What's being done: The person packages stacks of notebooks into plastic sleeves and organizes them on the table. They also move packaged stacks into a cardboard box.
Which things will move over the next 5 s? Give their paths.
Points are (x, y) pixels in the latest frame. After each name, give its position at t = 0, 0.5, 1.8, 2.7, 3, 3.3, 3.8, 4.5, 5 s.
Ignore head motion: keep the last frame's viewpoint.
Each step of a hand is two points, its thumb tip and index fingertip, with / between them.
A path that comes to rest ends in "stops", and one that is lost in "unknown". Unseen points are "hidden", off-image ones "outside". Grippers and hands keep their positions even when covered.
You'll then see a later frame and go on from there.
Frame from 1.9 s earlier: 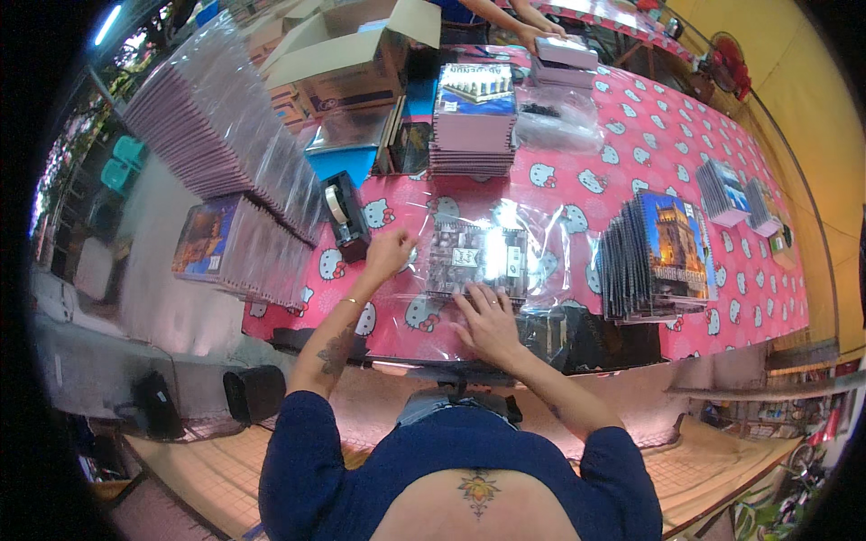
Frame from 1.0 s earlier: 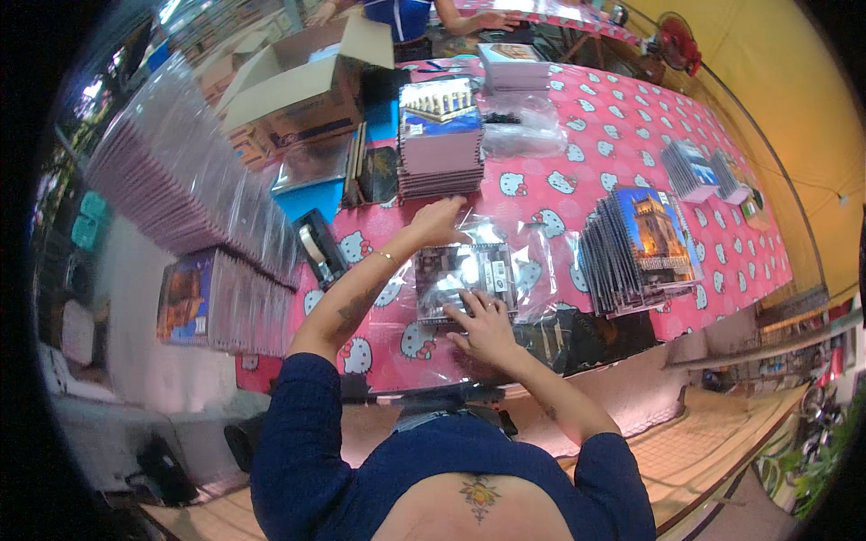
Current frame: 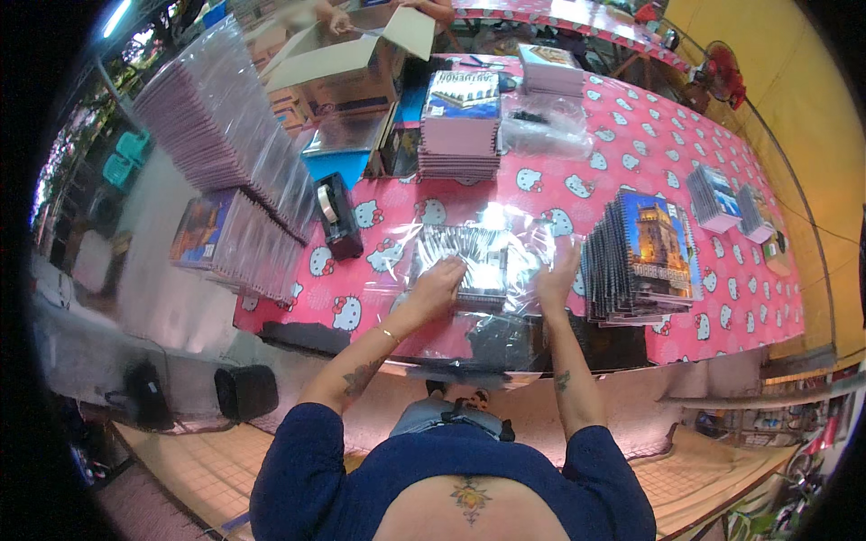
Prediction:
bundle of spiral notebooks: (460, 266) (460, 266) (460, 266) (436, 248) (421, 251) (415, 240) (415, 246) (433, 240) (435, 243)
clear plastic wrapping sheet: (467, 266) (465, 263) (473, 264) (434, 249) (415, 248) (406, 235) (404, 238) (431, 231) (430, 232)
left hand: (457, 276)/(462, 267) (436, 287)/(434, 268) (463, 271)/(444, 276) (386, 238)/(389, 221) (332, 240)/(331, 240) (337, 258)/(339, 259) (374, 212)/(381, 196) (450, 212)/(445, 178) (410, 205)/(413, 185)
right hand: (528, 255)/(552, 236) (468, 305)/(470, 276) (467, 304)/(472, 280) (496, 204)/(480, 209) (453, 242)/(454, 226) (395, 240)/(395, 202) (394, 240)/(395, 215) (453, 255)/(438, 233) (446, 191)/(448, 184)

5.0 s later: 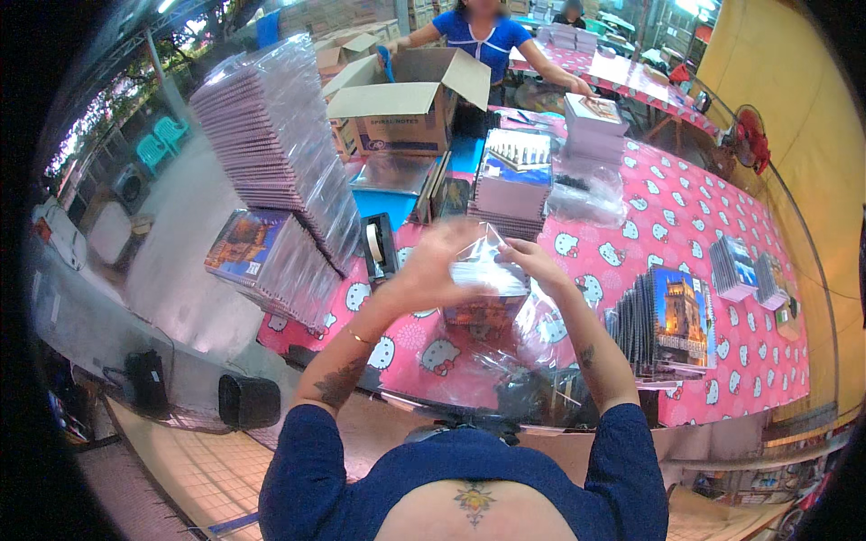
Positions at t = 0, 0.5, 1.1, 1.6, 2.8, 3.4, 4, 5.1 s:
clear plastic wrapping sheet: (484, 288) (483, 286) (483, 292) (482, 301) (479, 298) (482, 295) (494, 288) (492, 305)
left hand: (479, 263)/(485, 245) (468, 291)/(474, 254) (478, 242)/(475, 231) (459, 301)/(466, 277) (382, 283)/(383, 281) (480, 258)/(470, 247) (498, 299)/(486, 261) (372, 268)/(369, 272)
right hand: (501, 249)/(502, 241) (485, 308)/(485, 288) (494, 243)/(486, 236) (499, 305)/(495, 280) (498, 263)/(498, 260) (494, 266)/(495, 258) (491, 315)/(487, 303) (539, 264)/(544, 249)

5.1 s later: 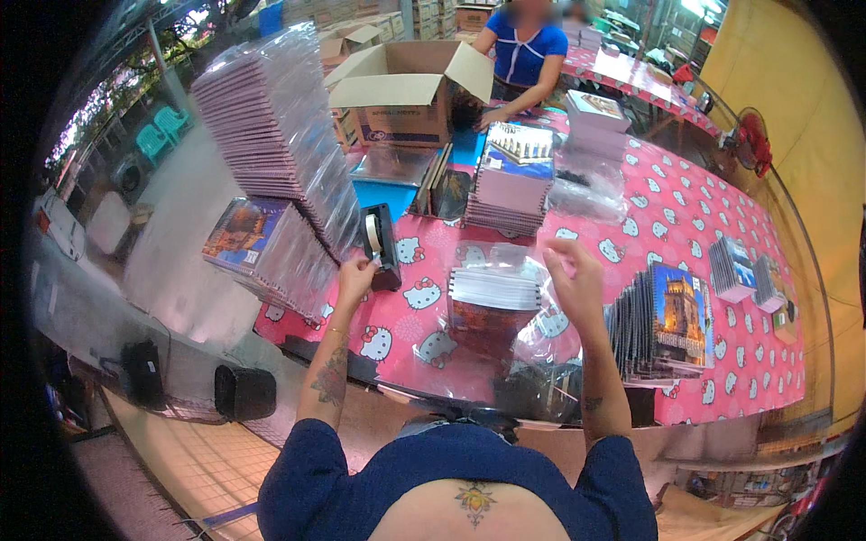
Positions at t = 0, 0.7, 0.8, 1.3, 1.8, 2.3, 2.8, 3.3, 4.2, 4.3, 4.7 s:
clear plastic wrapping sheet: (494, 298) (475, 296) (479, 291) (496, 297) (493, 293) (498, 295) (493, 310) (497, 308) (491, 300) stops
left hand: (374, 257)/(371, 261) (451, 260)/(459, 244) (463, 258)/(474, 242) (485, 268)/(495, 263) (503, 288)/(518, 247) (479, 273)/(487, 251) (474, 308)/(485, 280) (486, 290)/(486, 270) (380, 264)/(379, 264) (378, 260)/(380, 259) (395, 267)/(391, 266)
right hand: (543, 258)/(548, 243) (452, 284)/(461, 259) (463, 288)/(472, 268) (517, 327)/(539, 288) (514, 305)/(516, 272) (505, 266)/(512, 233) (511, 318)/(510, 286) (510, 305)/(515, 286) (510, 277)/(511, 261) stops

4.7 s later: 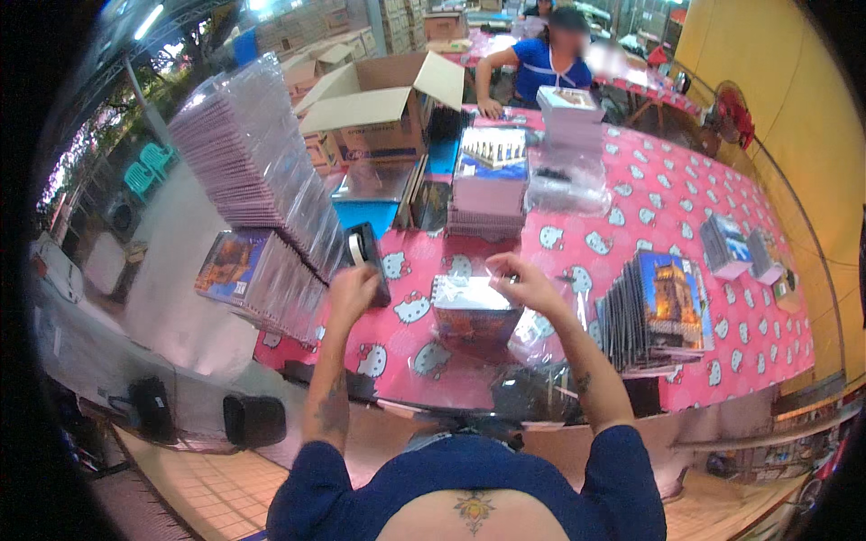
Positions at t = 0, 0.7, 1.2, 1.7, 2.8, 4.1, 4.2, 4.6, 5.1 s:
bundle of spiral notebooks: (476, 308) (475, 305) (223, 267) (231, 241) (217, 253) stops
clear plastic wrapping sheet: (476, 307) (475, 305) (223, 267) (231, 241) (217, 253) stops
bundle of spiral notebooks: (670, 302) (670, 302) (670, 302) (679, 310) (676, 282) (335, 336) (337, 339) (341, 330) (339, 323)
left hand: (376, 286)/(372, 286) (431, 283)/(441, 265) (212, 297)/(200, 290) (236, 252)/(219, 255) (639, 309)/(643, 282) (334, 365)/(313, 340) (333, 364)/(310, 338) (335, 358)/(309, 328) (347, 344)/(316, 289)
right hand: (492, 284)/(490, 266) (505, 314)/(523, 267) (619, 296)/(632, 239) (703, 306)/(705, 300) (705, 288)/(709, 266) (350, 353)/(353, 302) (349, 354)/(352, 299) (348, 347)/(355, 298) (350, 346)/(353, 300)

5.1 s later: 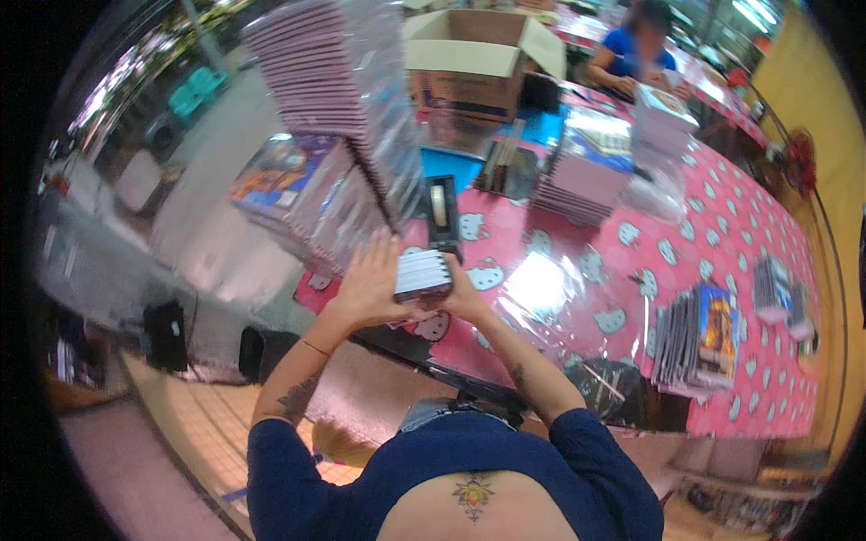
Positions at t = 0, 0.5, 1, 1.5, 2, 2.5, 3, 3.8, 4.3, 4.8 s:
bundle of spiral notebooks: (410, 277) (418, 289) (491, 298) (563, 304) stops
clear plastic wrapping sheet: (558, 314) (548, 302) (580, 316) (571, 316) (570, 317) (573, 324) (567, 318) (574, 315) (567, 301) (570, 295)
left hand: (419, 302)/(399, 237) (410, 306)/(395, 272) (461, 294)/(457, 286) (550, 295)/(522, 292) (542, 287)/(511, 281) (481, 373)/(480, 355) (490, 365)/(488, 355) (486, 322)/(488, 314) (508, 286)/(509, 288) (496, 277)/(496, 280)
right hand: (418, 304)/(430, 255) (516, 312)/(548, 282) (548, 319)/(531, 314) (595, 326)/(595, 322) (591, 321)/(593, 319) (576, 390)/(580, 381) (573, 391)/(576, 380) (597, 359)/(599, 356) (609, 322)/(601, 322) (623, 322)/(634, 316)

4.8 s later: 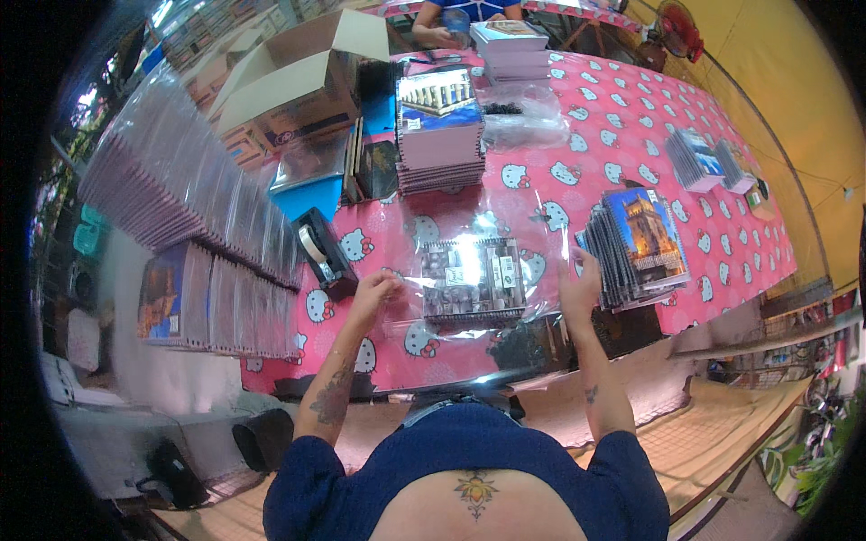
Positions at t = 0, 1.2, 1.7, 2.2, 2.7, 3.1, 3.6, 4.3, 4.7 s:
left hand: (400, 282)/(402, 284) (459, 214)/(460, 203) (468, 285)/(470, 271) (468, 294)/(469, 278) (473, 297)/(471, 274) (384, 307)/(364, 290) (341, 302)/(344, 300) (477, 295)/(454, 302) (475, 317)/(475, 297)
right hand: (544, 270)/(553, 258) (454, 337)/(457, 306) (453, 339)/(458, 306) (497, 300)/(498, 275) (496, 319)/(494, 279) (494, 321)/(490, 288) (493, 321)/(487, 290) (481, 320)/(480, 281) (478, 217)/(482, 229)

